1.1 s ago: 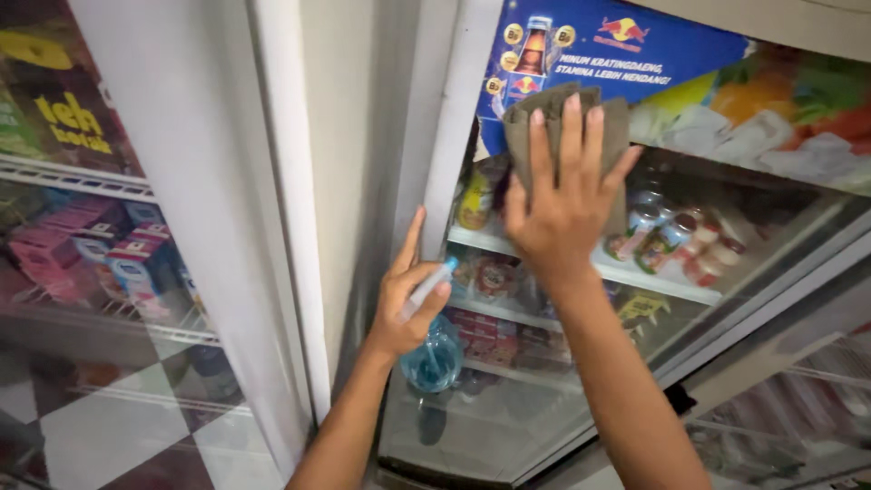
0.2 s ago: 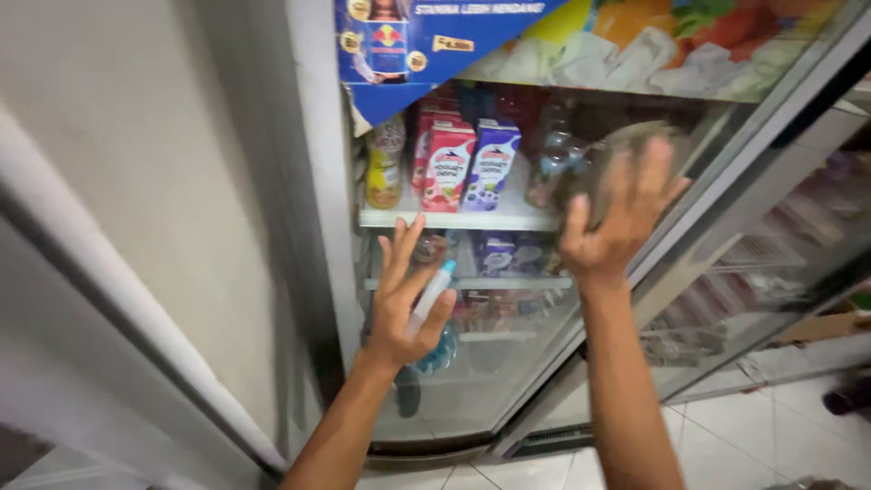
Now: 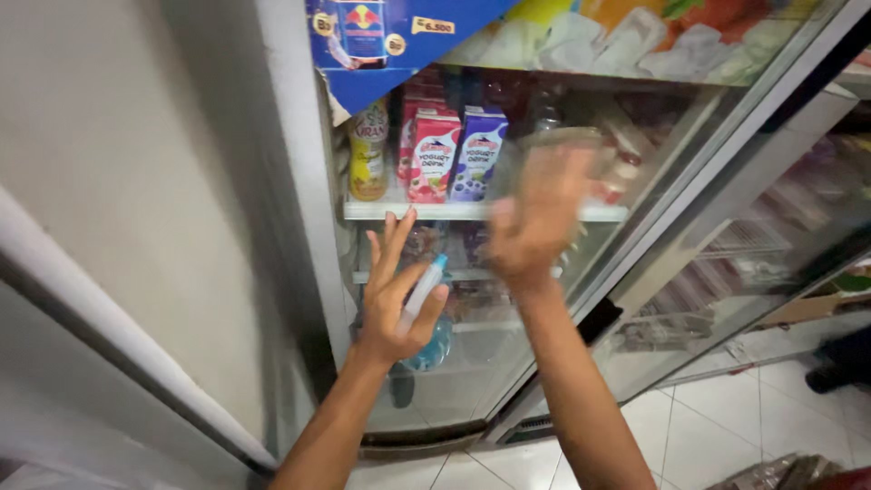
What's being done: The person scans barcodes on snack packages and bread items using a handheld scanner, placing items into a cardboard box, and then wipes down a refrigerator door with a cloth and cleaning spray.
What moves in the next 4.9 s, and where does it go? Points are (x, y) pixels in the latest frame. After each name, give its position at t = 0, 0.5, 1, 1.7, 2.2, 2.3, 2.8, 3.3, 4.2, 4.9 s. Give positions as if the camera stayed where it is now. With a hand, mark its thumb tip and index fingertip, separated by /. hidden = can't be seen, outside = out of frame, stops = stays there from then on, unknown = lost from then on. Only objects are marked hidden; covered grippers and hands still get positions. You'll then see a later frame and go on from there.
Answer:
gray-brown cleaning cloth: (555, 177) (652, 162) (660, 137) (441, 157) (464, 168) (423, 201) (578, 243) (592, 223) (588, 305) (459, 268)
blue spray bottle with white trigger: (427, 321) (467, 320) (481, 318) (395, 324) (370, 343) (373, 345) (415, 329) (453, 317) (478, 340) (405, 343)
left hand: (444, 288)/(437, 270) (488, 289)/(480, 276) (502, 290)/(494, 273) (396, 294)/(390, 275) (373, 310)/(369, 295) (378, 314)/(372, 297) (437, 313)/(431, 278) (472, 308)/(464, 281) (512, 310)/(506, 301) (422, 329)/(414, 310)
right hand: (504, 197)/(532, 153) (644, 172)/(697, 140) (618, 144)/(661, 91) (401, 186)/(409, 133) (425, 201)/(432, 155) (403, 217)/(405, 175) (579, 232)/(636, 220) (569, 223)/(609, 189) (604, 309)/(614, 295) (433, 287)/(445, 256)

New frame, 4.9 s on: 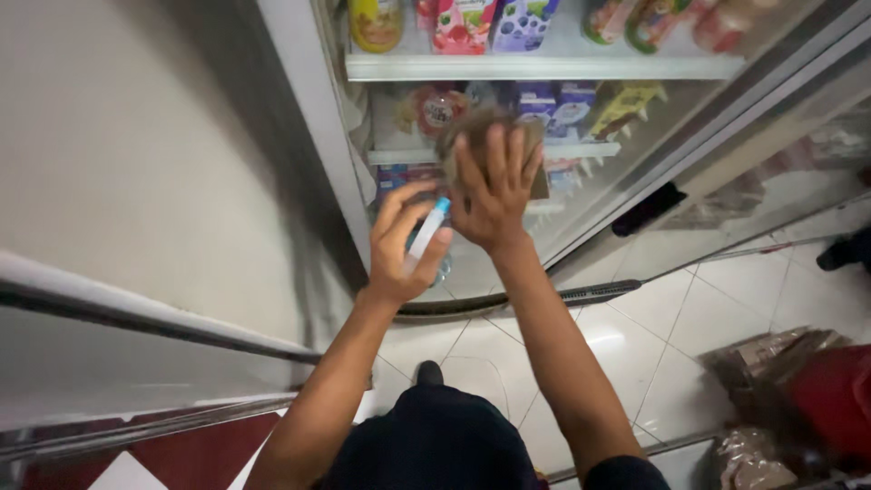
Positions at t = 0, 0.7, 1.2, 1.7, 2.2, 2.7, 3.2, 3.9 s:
gray-brown cleaning cloth: (493, 152) (427, 126) (503, 151) (429, 152) (533, 174) (616, 166) (597, 130) (460, 165)
blue spray bottle with white trigger: (430, 245) (383, 259) (402, 258) (384, 269) (431, 264) (462, 250) (470, 253) (402, 272)
left hand: (449, 230)/(439, 206) (385, 236)/(376, 214) (413, 237)/(402, 219) (392, 245)/(383, 228) (444, 247)/(432, 226) (483, 243)/(474, 217) (485, 241)/(475, 217) (402, 259)/(394, 238)
right hand: (460, 175)/(476, 137) (398, 148)/(388, 100) (474, 167)/(475, 139) (410, 181)/(387, 150) (504, 182)/(501, 163) (611, 159)/(676, 140) (546, 152)/(569, 113) (427, 197)/(440, 152)

